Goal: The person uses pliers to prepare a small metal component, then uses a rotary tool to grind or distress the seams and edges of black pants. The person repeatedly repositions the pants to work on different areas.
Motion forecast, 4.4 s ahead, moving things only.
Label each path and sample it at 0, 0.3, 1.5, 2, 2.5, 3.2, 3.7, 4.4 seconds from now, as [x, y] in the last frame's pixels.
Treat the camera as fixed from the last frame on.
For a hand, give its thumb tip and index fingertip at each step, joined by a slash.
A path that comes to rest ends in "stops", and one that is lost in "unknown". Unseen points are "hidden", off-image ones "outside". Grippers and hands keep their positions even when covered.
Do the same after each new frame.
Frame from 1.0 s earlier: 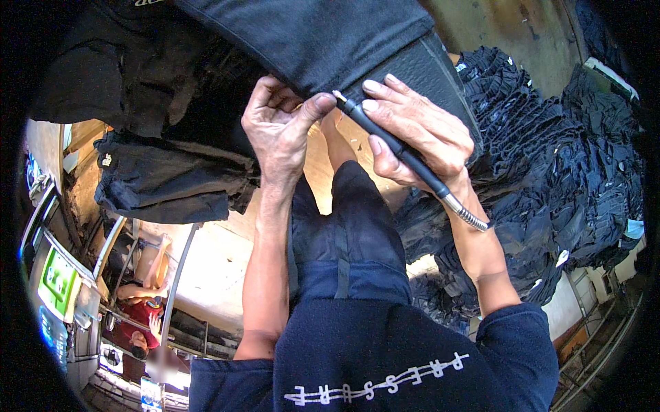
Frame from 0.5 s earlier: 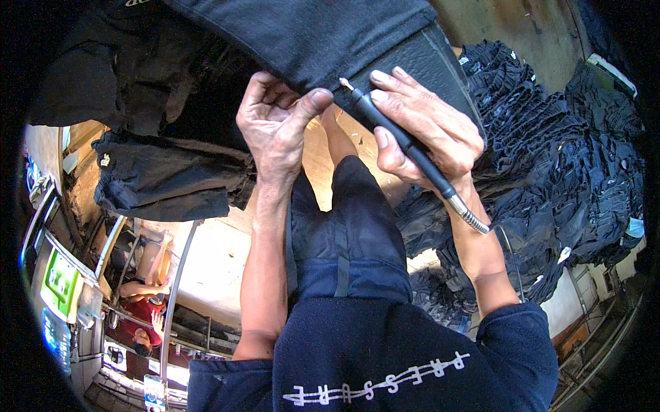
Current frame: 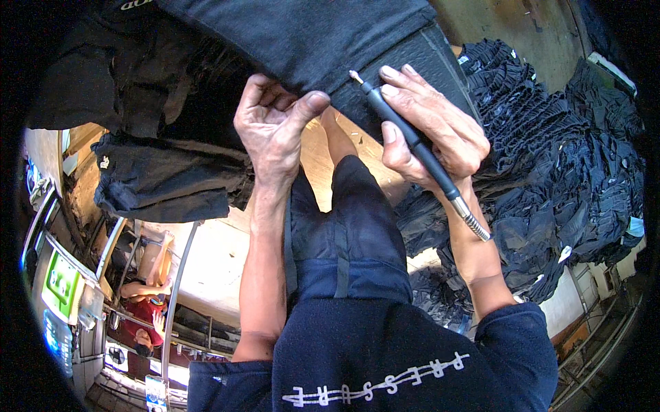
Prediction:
black rotary tool: [409, 137] [418, 128] [414, 135] [451, 115] [415, 132] [432, 117] [445, 112] [439, 115]
black pants: [304, 34] [304, 32] [304, 33] [306, 31] [303, 33] [302, 30] [297, 22] [297, 27]
left hand: [324, 98]/[290, 73] [325, 98]/[289, 74] [320, 96]/[299, 80] [311, 90]/[300, 76] [313, 90]/[302, 70] [310, 93]/[300, 70] [306, 97]/[298, 70] [308, 100]/[296, 75]
right hand: [390, 115]/[388, 90] [402, 108]/[403, 81] [395, 114]/[393, 89] [433, 89]/[437, 61] [396, 113]/[393, 87] [415, 99]/[418, 70] [428, 89]/[433, 64] [423, 93]/[425, 66]

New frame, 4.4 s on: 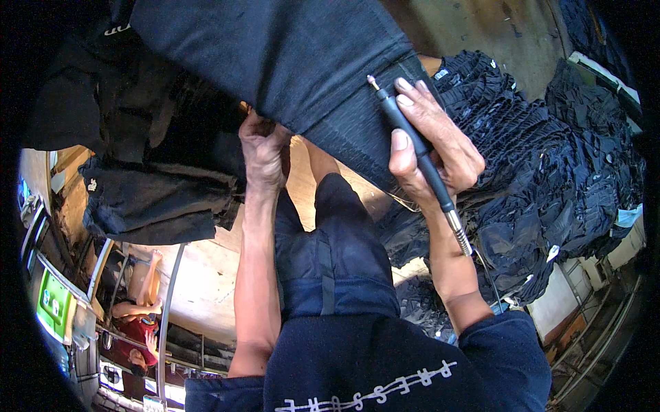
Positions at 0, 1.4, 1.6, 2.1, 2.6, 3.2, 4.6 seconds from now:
black rotary tool: [416, 145] [420, 157] [443, 153] [380, 179] [385, 175] [410, 161] [475, 174]
black pants: [276, 54] [280, 62] [282, 56] [295, 72] [293, 72] [290, 65] [337, 61]
left hand: [289, 128]/[276, 103] [290, 130]/[283, 119] [294, 135]/[277, 137] [293, 130]/[271, 129] [293, 131]/[273, 129] [292, 130]/[274, 123] outside
right hand: [400, 124]/[402, 97] [405, 136]/[410, 106] [428, 135]/[435, 100] [360, 167]/[359, 141] [370, 162]/[367, 131] [393, 144]/[397, 110] [469, 160]/[483, 154]

